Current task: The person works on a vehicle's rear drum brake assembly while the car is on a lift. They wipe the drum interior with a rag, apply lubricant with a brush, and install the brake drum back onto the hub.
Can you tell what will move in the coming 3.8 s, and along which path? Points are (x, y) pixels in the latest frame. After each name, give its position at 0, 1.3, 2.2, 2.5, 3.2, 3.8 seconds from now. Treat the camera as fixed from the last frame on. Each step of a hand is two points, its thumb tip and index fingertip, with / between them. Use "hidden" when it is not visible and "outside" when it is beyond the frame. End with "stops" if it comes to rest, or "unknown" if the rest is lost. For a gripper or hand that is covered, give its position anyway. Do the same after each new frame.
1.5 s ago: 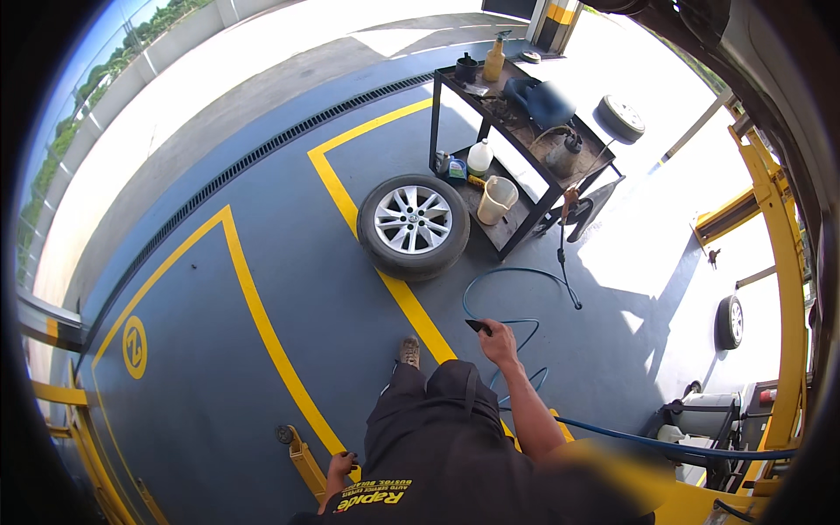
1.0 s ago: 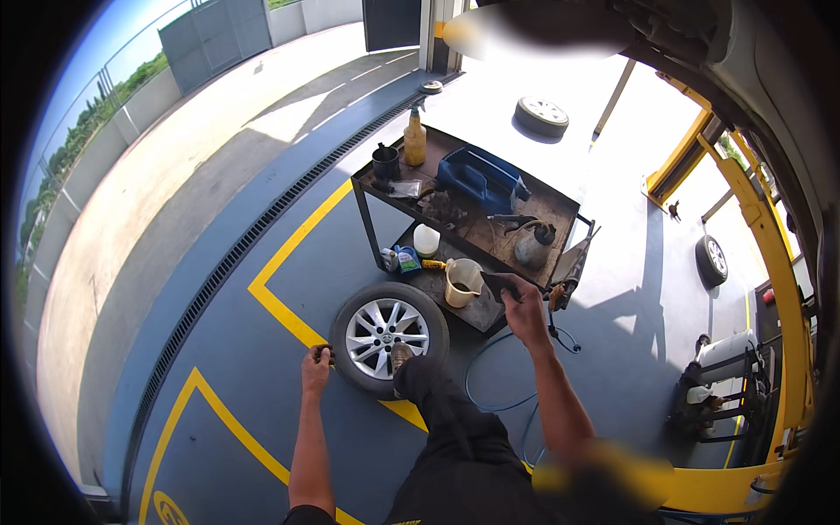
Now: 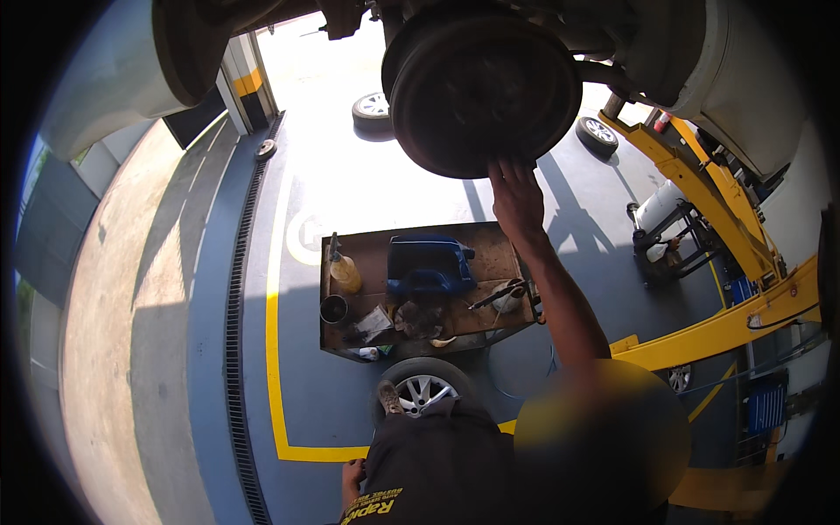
dark round brake drum: (486, 94) (486, 94) (507, 101) (514, 104) (512, 105) (500, 100)
small piece of dark sandpaper: (514, 160) (543, 159) (465, 177) (545, 160) (553, 158) (457, 174)
left hand: (357, 460)/(359, 461) (340, 168)/(351, 157) (534, 39)/(543, 22) (511, 46)/(517, 21) (475, 66)/(470, 28) (522, 21)/(505, 1)
right hand: (495, 188)/(486, 158) (509, 183)/(504, 154) (463, 195)/(463, 162) (511, 185)/(503, 157) (522, 187)/(515, 163) (456, 191)/(455, 165)

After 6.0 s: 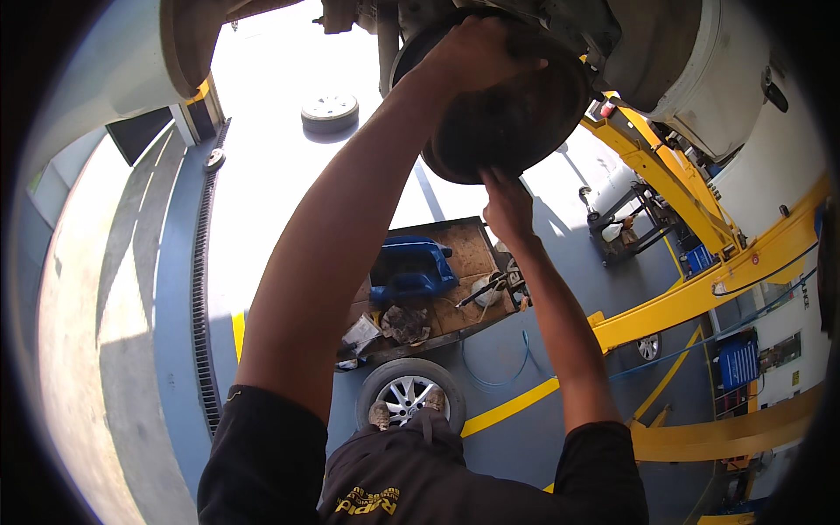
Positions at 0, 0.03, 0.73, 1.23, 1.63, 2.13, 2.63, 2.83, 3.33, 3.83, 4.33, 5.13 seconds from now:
dark round brake drum: (505, 105) (512, 106) (505, 108) (517, 109) (517, 118) (517, 120) (513, 112) (505, 112) (515, 114) (514, 108) (507, 107) (514, 108)
small piece of dark sandpaper: (501, 172) (534, 166) (466, 179) (535, 174) (537, 170) (542, 171) (529, 167) (459, 169) (534, 169) (533, 166) (471, 177) (473, 172)
left hand: (545, 70)/(532, 33) (546, 68)/(533, 32) (522, 75)/(505, 28) (515, 86)/(486, 34) (580, 61)/(547, 22) (561, 46)/(538, 34) (557, 43)/(547, 26) (539, 43)/(529, 26) (538, 44)/(524, 26) (531, 54)/(512, 31) (524, 56)/(506, 30) (513, 57)/(495, 32)
right hand: (494, 195)/(482, 162) (513, 188)/(499, 157) (460, 210)/(460, 170) (509, 199)/(501, 168) (510, 190)/(502, 162) (513, 190)/(509, 159) (493, 191)/(494, 158) (454, 201)/(458, 164) (497, 191)/(494, 160) (506, 194)/(500, 162) (467, 196)/(467, 163) (463, 192)/(463, 165)

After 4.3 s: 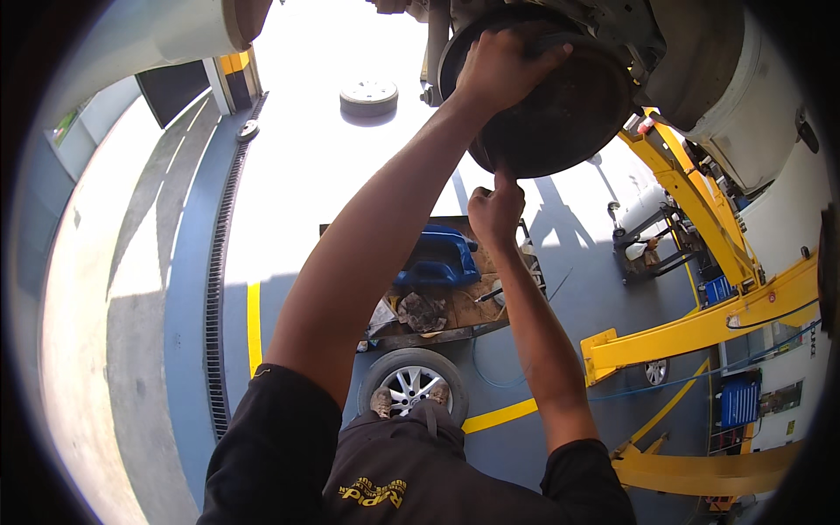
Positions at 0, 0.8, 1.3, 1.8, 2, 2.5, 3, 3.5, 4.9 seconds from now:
small piece of dark sandpaper: (505, 171) (508, 165) (491, 163) (532, 171) (533, 172) (494, 162) (494, 157) (521, 164) (561, 169)
left hand: (570, 54)/(554, 29) (560, 54)/(543, 29) (552, 57)/(532, 29) (546, 60)/(524, 33) (538, 65)/(516, 39) (553, 61)/(523, 18) (606, 73)/(596, 44) (581, 71)/(578, 39) (604, 68)/(598, 45)
right hand: (499, 188)/(503, 156) (496, 184)/(499, 158) (480, 191)/(488, 157) (523, 188)/(521, 158) (511, 189)/(514, 160) (483, 190)/(495, 152) (480, 187)/(488, 153) (518, 190)/(518, 157) (535, 187)/(534, 158)

